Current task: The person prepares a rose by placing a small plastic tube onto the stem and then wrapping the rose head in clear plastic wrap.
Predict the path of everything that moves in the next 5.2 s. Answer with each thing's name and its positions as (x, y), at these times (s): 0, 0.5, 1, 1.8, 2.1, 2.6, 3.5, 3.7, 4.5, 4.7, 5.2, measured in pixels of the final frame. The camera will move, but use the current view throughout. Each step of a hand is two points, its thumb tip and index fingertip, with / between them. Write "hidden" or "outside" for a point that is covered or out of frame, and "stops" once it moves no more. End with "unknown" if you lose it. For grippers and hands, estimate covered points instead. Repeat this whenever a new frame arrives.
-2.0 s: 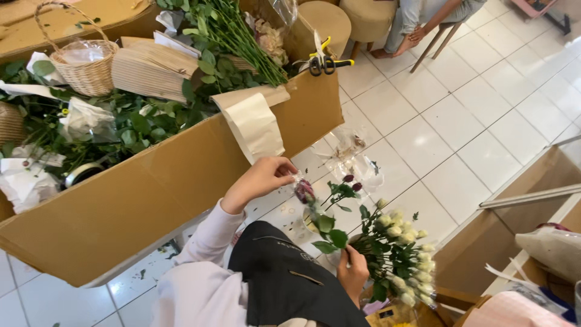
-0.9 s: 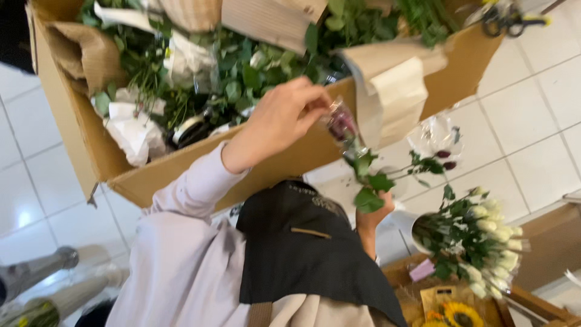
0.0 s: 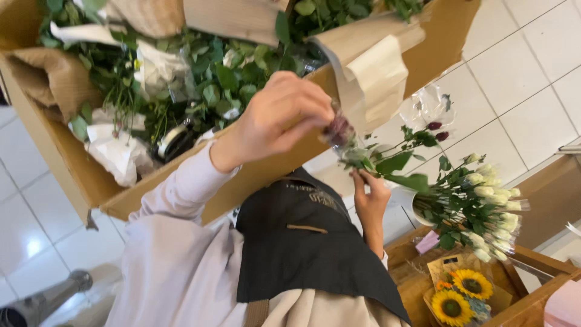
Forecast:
dark red rose in clear plastic wrap: (352, 153) (366, 168) (364, 170) (354, 153) (407, 162) (424, 199) (364, 174) (351, 164) (329, 151) (334, 142) (332, 137)
left hand: (328, 123)/(332, 122) (334, 158)/(344, 155) (342, 154)/(375, 162) (376, 128)/(378, 121) (494, 146)/(502, 144) outside (491, 192)/(504, 195) (469, 188)/(479, 190) (381, 159)/(388, 155) (369, 153)/(375, 153) (396, 132)/(408, 135)
right hand: (356, 174)/(354, 175) (367, 184)/(363, 184) (368, 191)/(370, 194) (377, 179)/(380, 187) (440, 193)/(438, 184) (563, 232)/(564, 222) (438, 199)/(440, 187) (431, 182)/(426, 172) (387, 157)/(383, 153) (387, 151)/(384, 148) (435, 156)/(439, 146)

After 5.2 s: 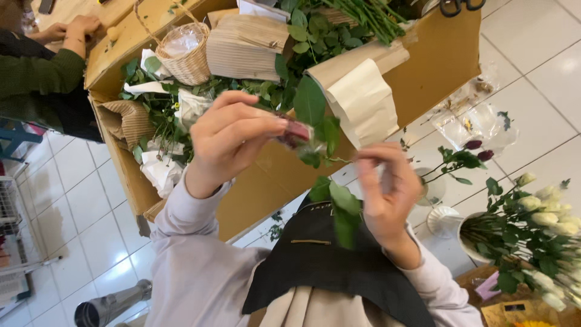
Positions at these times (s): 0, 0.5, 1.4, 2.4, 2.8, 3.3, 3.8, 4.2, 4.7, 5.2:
dark red rose in clear plastic wrap: (318, 150) (321, 157) (342, 180) (406, 230) (394, 183) (394, 183) hidden hidden hidden hidden
long leafy rose stem: hidden hidden hidden hidden hidden outside outside outside outside (194, 23)
left hand: (279, 123)/(283, 123) (307, 145)/(313, 147) (393, 147)/(401, 153) (438, 234)/(440, 233) (401, 211)/(406, 205) (335, 197)/(337, 195) (259, 148)/(259, 141) (255, 129)/(256, 119) (251, 103)/(251, 93) (219, 97)/(225, 89)
right hand: (354, 150)/(358, 140) (339, 156)/(329, 157) (386, 174)/(383, 176) (422, 228)/(422, 226) (411, 197)/(415, 196) (402, 47)/(403, 50) outside outside outside (210, 63)/(211, 66)

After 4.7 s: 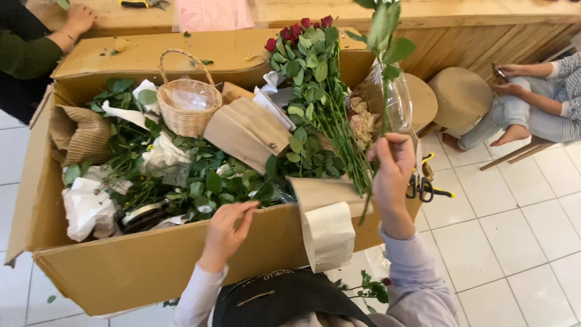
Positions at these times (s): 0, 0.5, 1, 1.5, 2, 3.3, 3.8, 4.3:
long leafy rose stem: (385, 91) (250, 145) (243, 154) (249, 159) (245, 151) (241, 175) (227, 172) (227, 167)
left hand: (254, 210)/(259, 204) (237, 207)/(244, 200) (234, 206)/(243, 201) (242, 201)/(250, 212) (230, 200)/(243, 203) (233, 196)/(243, 214) (231, 188)/(238, 191) (231, 187)/(232, 194)
right hand: (380, 140)/(383, 138) (244, 177)/(242, 176) (236, 195)/(234, 194) (251, 185)/(249, 181) (238, 186)/(242, 188) (243, 188)/(243, 188) (264, 182)/(260, 177) (231, 167)/(233, 168)

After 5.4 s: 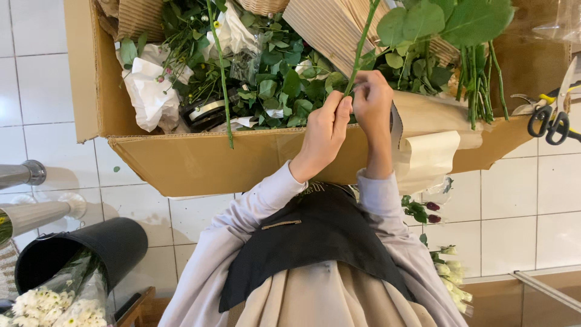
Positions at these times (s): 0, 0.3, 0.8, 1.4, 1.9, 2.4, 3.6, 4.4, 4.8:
long leafy rose stem: (356, 65) (364, 72) (372, 74) (365, 70) (376, 73) (387, 74) (376, 43) (381, 57) (380, 62)
left hand: (346, 101)/(348, 114) (352, 108)/(351, 116) (358, 113)/(361, 127) (348, 111)/(359, 119) (350, 115)/(356, 103) (366, 107)/(372, 108) (367, 62)/(368, 79) (364, 82)/(360, 97) (364, 85)/(360, 105)
right hand: (357, 82)/(352, 77) (365, 79)/(370, 77) (372, 83)/(387, 82) (403, 72)/(403, 75) (368, 85)/(375, 70) (376, 86)/(377, 85) (424, 69)/(423, 63) (378, 64)/(380, 65) (377, 69)/(379, 72)

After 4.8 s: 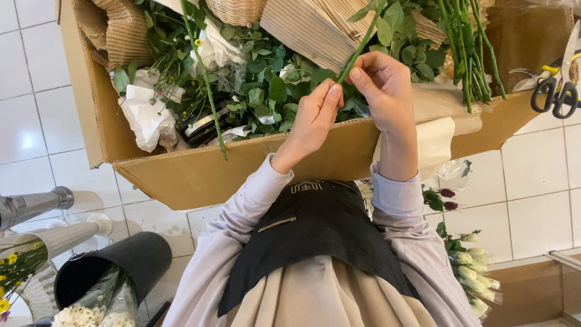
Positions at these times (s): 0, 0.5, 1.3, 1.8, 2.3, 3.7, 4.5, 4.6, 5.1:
long leafy rose stem: (351, 62) (351, 64) (353, 69) (347, 64) (359, 71) (337, 50) (334, 60) (324, 55) (341, 57)
left hand: (337, 87)/(338, 107) (334, 87)/(332, 109) (337, 92)/(332, 115) (326, 94)/(324, 115) (334, 102)/(335, 124) (324, 83)/(327, 99) (329, 85)/(334, 84) (321, 82)/(328, 81) (331, 91)/(329, 99)
right hand: (350, 69)/(353, 72) (363, 73)/(363, 70) (350, 82)/(355, 83) (405, 59)/(410, 53) (360, 78)/(360, 76) (396, 59)/(395, 48) (357, 66)/(355, 76) (381, 46)/(376, 52) (345, 67)/(347, 61)

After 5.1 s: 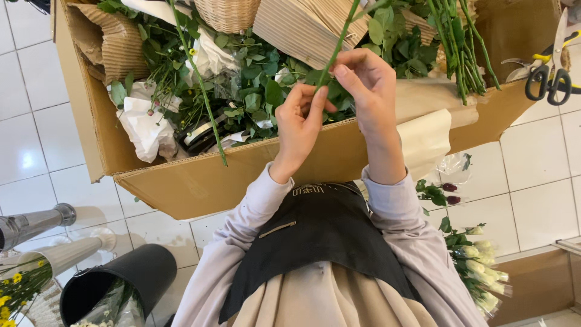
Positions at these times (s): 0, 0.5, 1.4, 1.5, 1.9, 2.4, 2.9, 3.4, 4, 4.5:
long leafy rose stem: (333, 58) (344, 61) (319, 64) (326, 64) (340, 61) (343, 60) (340, 60) (344, 62) (351, 64) (327, 60)
left hand: (325, 93)/(323, 101) (334, 93)/(333, 81) (317, 87)/(321, 88) (322, 89)/(325, 89) (330, 94)/(328, 98) (331, 86)/(335, 100) (330, 87)/(338, 94) (332, 93)/(333, 93) (333, 101)/(335, 95) (315, 95)/(326, 94)
right hand: (338, 68)/(339, 62) (344, 70)/(349, 68) (405, 64)/(401, 44) (375, 66)/(372, 51) (341, 69)/(343, 64) (336, 77)/(340, 78) (393, 49)/(395, 49) (353, 68)/(351, 64) (355, 68)/(355, 71) (380, 70)/(381, 68)

